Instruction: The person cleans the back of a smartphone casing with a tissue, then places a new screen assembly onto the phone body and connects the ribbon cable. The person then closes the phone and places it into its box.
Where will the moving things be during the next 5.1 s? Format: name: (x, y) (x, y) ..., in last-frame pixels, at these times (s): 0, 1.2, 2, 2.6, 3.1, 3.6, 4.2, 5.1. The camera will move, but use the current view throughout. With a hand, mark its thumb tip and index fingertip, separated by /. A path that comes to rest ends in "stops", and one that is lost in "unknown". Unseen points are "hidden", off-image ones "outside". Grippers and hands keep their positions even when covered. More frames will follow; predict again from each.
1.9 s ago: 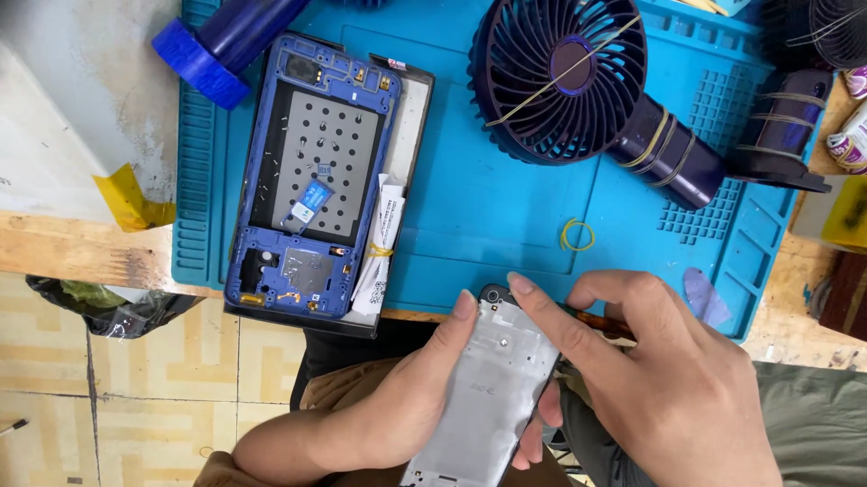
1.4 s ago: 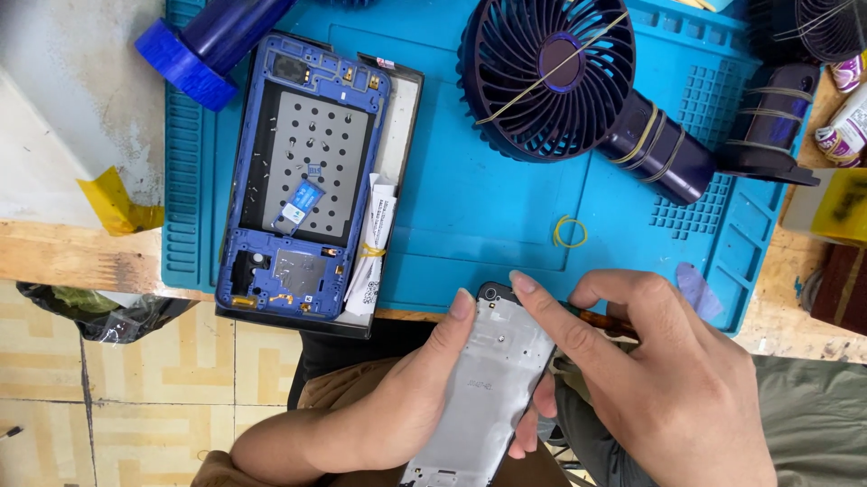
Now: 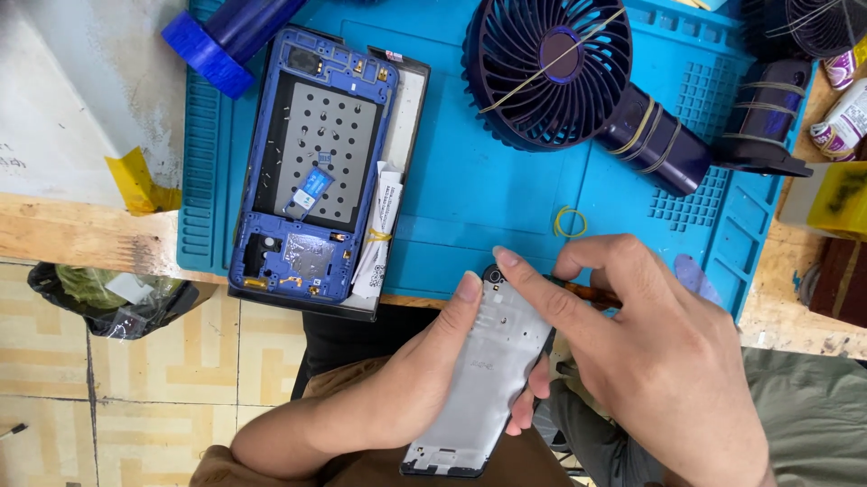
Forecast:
black phone frame with silver plate: (480, 373) outside (538, 404) (472, 329) (468, 304) (473, 313) (477, 307) (467, 274)
orange patterned craft knife: (593, 294) outside (671, 417) (664, 458) hidden hidden (636, 315) (632, 310)
left hand: (466, 270)/(540, 390) (540, 438)/outside (303, 467)/(589, 303) (355, 348)/(403, 200) (359, 326)/(393, 177) (364, 338)/(401, 223) (377, 327)/(408, 215) (356, 283)/(370, 178)
right hand: (552, 290)/(513, 254) outside/(581, 465) (658, 353)/(638, 349) (690, 439)/(672, 434) (600, 409)/(583, 339) (595, 305)/(578, 273) (596, 304)/(574, 270) (612, 299)/(570, 266)

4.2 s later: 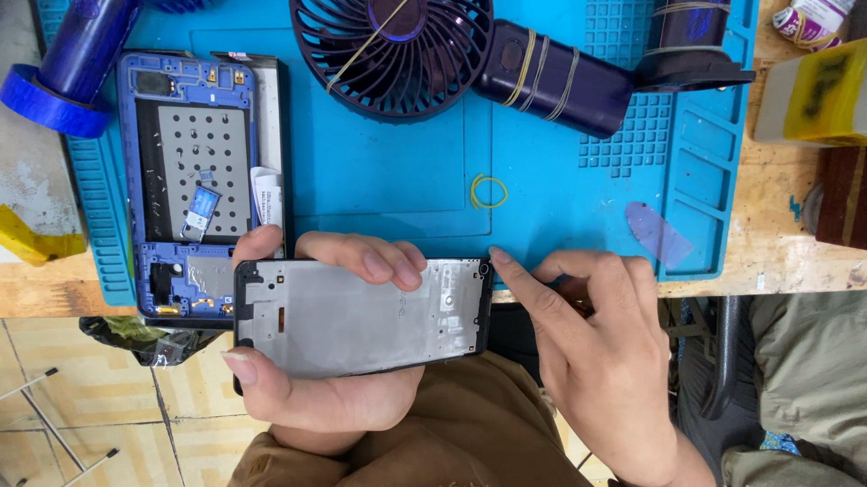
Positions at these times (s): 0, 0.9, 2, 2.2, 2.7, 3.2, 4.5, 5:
black phone frame with silver plate: (363, 317) (361, 280) (415, 280) stops
orange patterned craft knife: (576, 291) (573, 286) (620, 288) (616, 287) stops
left hand: (236, 358)/(271, 235) (205, 317)/(246, 201) (317, 262)/(323, 200) (328, 255)/(321, 198) (329, 254)/(318, 191) (330, 255)/(319, 191) (348, 248)/(323, 189) (351, 247)/(322, 186)
right hand: (535, 285)/(501, 252) (553, 276)/(498, 249) (575, 276)/(540, 246) (574, 277)/(539, 247) (590, 262)/(541, 245) (584, 264)/(542, 246) (589, 279)/(543, 244) (580, 283)/(541, 247)

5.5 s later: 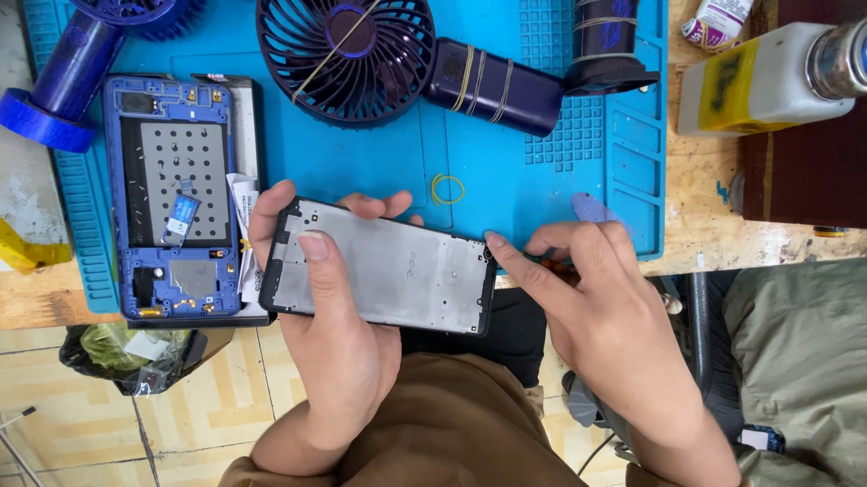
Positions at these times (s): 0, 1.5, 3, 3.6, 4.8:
orange patterned craft knife: (562, 269) (557, 264) (556, 245) (547, 244) (533, 243)
left hand: (306, 242)/(291, 192) (311, 242)/(289, 191) (353, 279)/(275, 210) stops
right hand: (541, 267)/(495, 239) (531, 260)/(488, 234) (527, 249)/(476, 223) (530, 240)/(468, 219) (496, 250)/(447, 218)

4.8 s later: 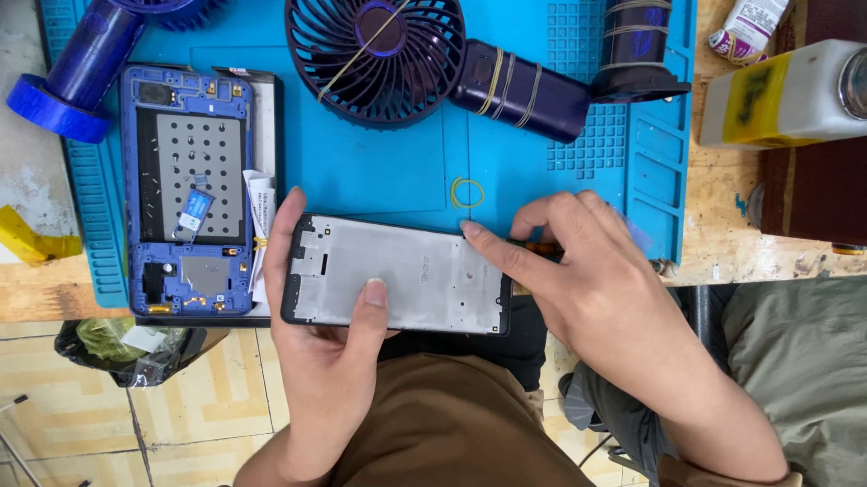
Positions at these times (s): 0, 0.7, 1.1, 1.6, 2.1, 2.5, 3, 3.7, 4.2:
orange patterned craft knife: (555, 252) (551, 246) (546, 246) (532, 248) (523, 248) (482, 239) (476, 243) (420, 240) (415, 232)
left hand: (374, 283)/(293, 207) (375, 281)/(299, 205) (377, 283)/(298, 206) (380, 283)/(303, 208) (376, 283)/(306, 206) (377, 286)/(309, 206) (383, 289)/(341, 208) (378, 291)/(335, 209) (384, 293)/(372, 224)
right hand: (516, 257)/(469, 223) (523, 248)/(469, 224) (513, 243)/(458, 225) (505, 237)/(449, 219) (480, 248)/(432, 223) (437, 246)/(394, 215) (445, 248)/(399, 222) (388, 238)/(343, 206) (383, 235)/(336, 205)

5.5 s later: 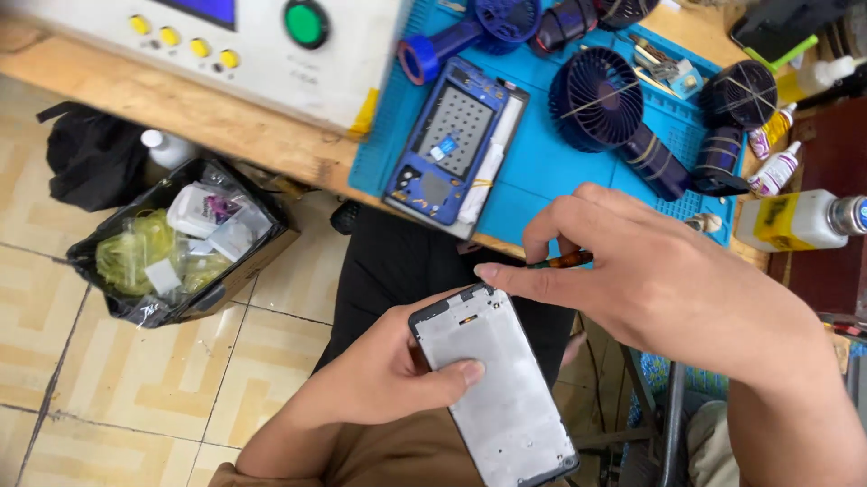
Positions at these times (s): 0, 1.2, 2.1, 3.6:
black phone frame with silver plate: (492, 386) (471, 366) (593, 347) (565, 242)
orange patterned craft knife: (580, 257) hidden (669, 200) (669, 200)
left hand: (480, 367)/(492, 335) (443, 280)/(521, 291) (549, 269)/(637, 296) (517, 166)/(631, 195)
right hand: (578, 255)/(483, 264) (623, 259)/(587, 212) (686, 292)/(680, 261) outside

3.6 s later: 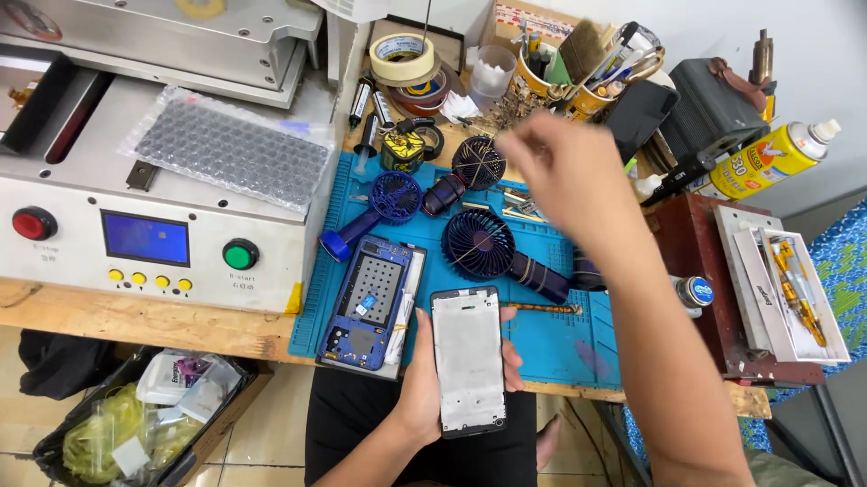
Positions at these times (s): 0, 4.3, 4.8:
black phone frame with silver plate: (469, 361) (489, 415) (489, 414)
left hand: (418, 309)/(512, 312) (460, 358)/(527, 376) (456, 355)/(524, 375)

